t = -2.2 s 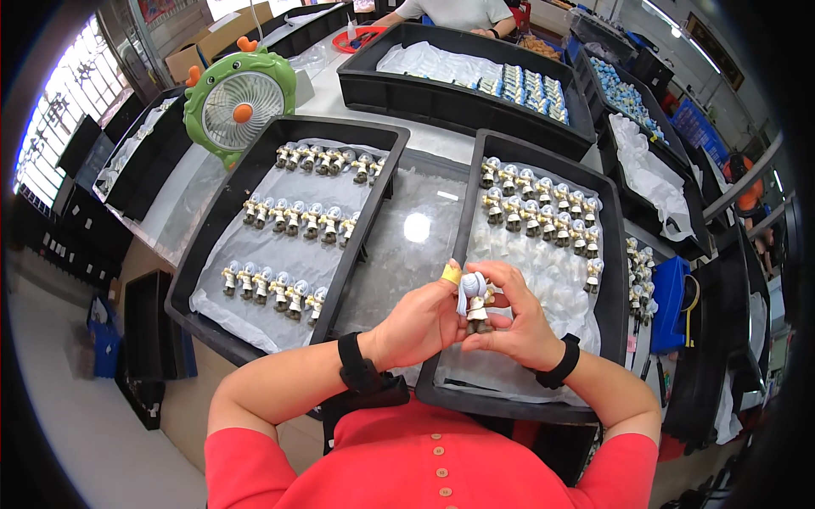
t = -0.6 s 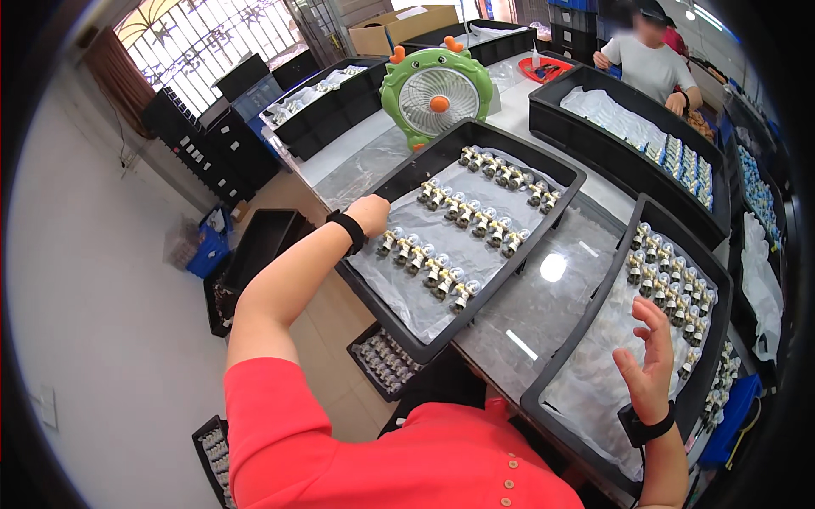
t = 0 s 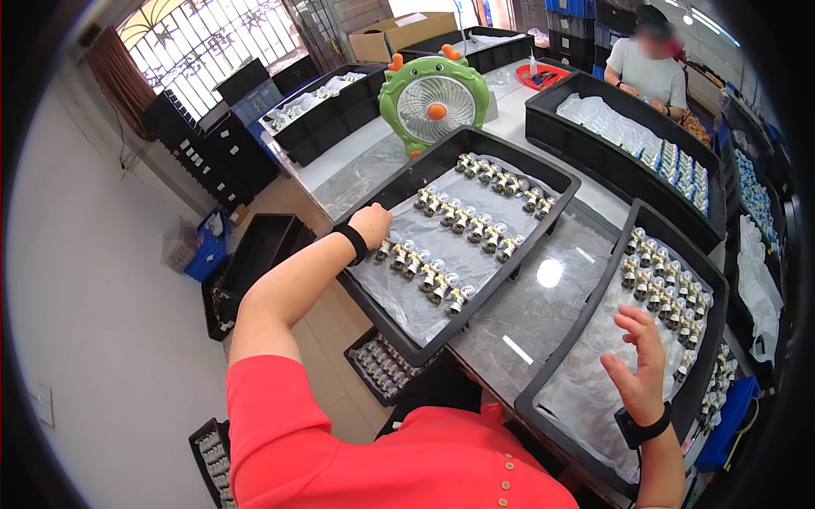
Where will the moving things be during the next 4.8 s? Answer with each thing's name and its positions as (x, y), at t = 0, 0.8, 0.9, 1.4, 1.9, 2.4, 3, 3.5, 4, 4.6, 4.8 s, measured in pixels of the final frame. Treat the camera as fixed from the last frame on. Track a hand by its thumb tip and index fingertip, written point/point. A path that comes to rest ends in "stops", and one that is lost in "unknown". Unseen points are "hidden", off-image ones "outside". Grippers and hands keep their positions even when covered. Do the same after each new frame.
crumpled white tissue sheet: (759, 288) (759, 288) (759, 288) (759, 288) (759, 288) (759, 288) (764, 308) (777, 292) (629, 290) (542, 394) (518, 400)
left hand: (376, 232)/(379, 227) (383, 235)/(389, 231) (384, 237)/(396, 231) (377, 243)/(388, 234) (397, 275)/(408, 254) (378, 301)/(389, 277) (410, 325)/(427, 298) (579, 331)/(595, 310) (573, 261)/(579, 256) (400, 279)/(412, 254) (375, 277)/(399, 255)
right hand: (609, 362)/(620, 321) (600, 363)/(605, 335) (599, 365)/(605, 338) (590, 356)/(592, 335) (733, 329)/(736, 324) (716, 279)/(725, 280) (751, 285)/(757, 283) (773, 302)/(785, 279) (674, 359)/(699, 315) (667, 333)/(604, 304) (705, 418)/(602, 347)

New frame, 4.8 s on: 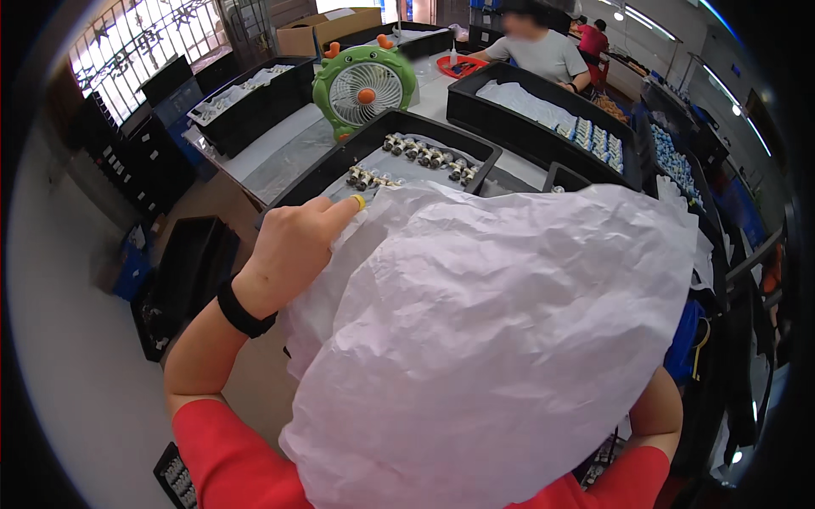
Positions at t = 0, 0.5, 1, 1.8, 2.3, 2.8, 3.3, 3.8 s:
crumpled white tissue sheet: (484, 331) (437, 282) (473, 265) (489, 221) (480, 263) (471, 281) (473, 285) (445, 274)
left hand: (333, 230)/(356, 204) (391, 205)/(389, 194) (509, 222)/(504, 215) (411, 191)/(411, 175) (397, 318)/(433, 258) (398, 318)/(441, 304) (396, 310)/(422, 292) (339, 296)/(352, 281)
right hand: (663, 291)/(551, 263) (601, 297)/(479, 286) (443, 413)/(483, 291) (594, 246)/(591, 239) (569, 257)/(565, 248) (568, 259)/(591, 222) (559, 240)/(561, 230) (531, 207)/(528, 199)

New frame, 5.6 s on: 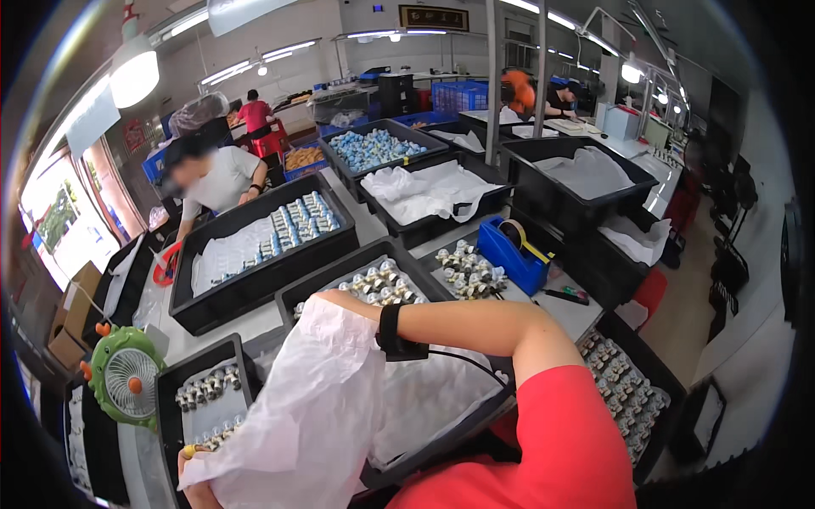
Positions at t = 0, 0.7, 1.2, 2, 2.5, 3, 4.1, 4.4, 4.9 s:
crumpled white tissue sheet: (306, 414) (366, 413) (363, 406) (344, 407) (372, 393) (460, 360) (522, 319) (518, 271) (590, 178)
large white tissue sheet: (583, 172) (583, 172) (583, 172) (583, 172) (588, 169) (589, 166) (547, 136) (529, 138) (429, 125)
left hand: (204, 459)/(198, 445) (353, 411)/(288, 345) (275, 356)/(277, 346) (295, 332)/(300, 322) (327, 313)/(332, 307) (394, 296)/(402, 289) (511, 214)/(522, 203) (450, 130)/(438, 129) (314, 196)/(291, 172)
right hand: (314, 333)/(318, 327) (340, 319)/(343, 306) (375, 324)/(379, 311) (588, 186)/(587, 177) (576, 211)/(575, 209) (571, 222)/(568, 211) (573, 230)/(566, 186) (558, 269)/(561, 174) (623, 153)/(616, 143)

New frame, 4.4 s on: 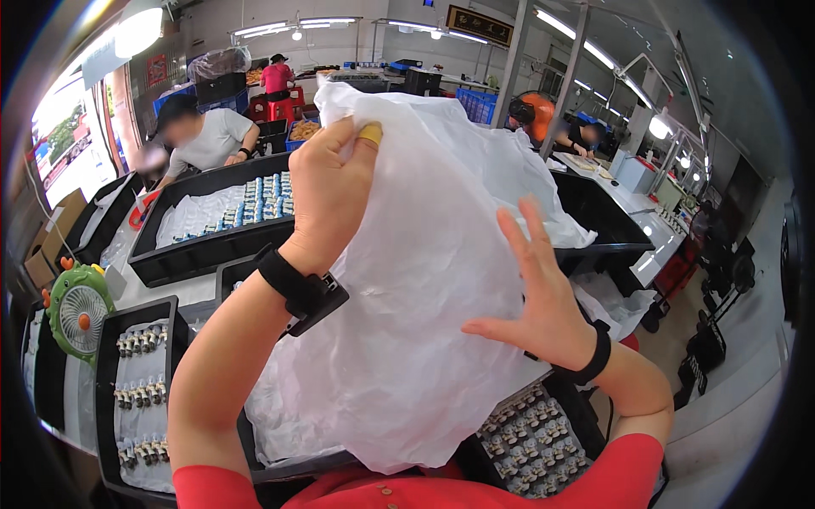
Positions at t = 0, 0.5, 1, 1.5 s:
crumpled white tissue sheet: (414, 318) (565, 219) (565, 210) (561, 217)
large white tissue sheet: (465, 159) (379, 124) (280, 267) (249, 295)
left hand: (376, 135)/(367, 131) (231, 186)/(218, 156) (151, 308)/(140, 273) (149, 315)/(135, 276)
right hand: (473, 323)/(499, 212) (611, 200)/(606, 187) (598, 232)/(599, 219) (569, 204)/(573, 195)

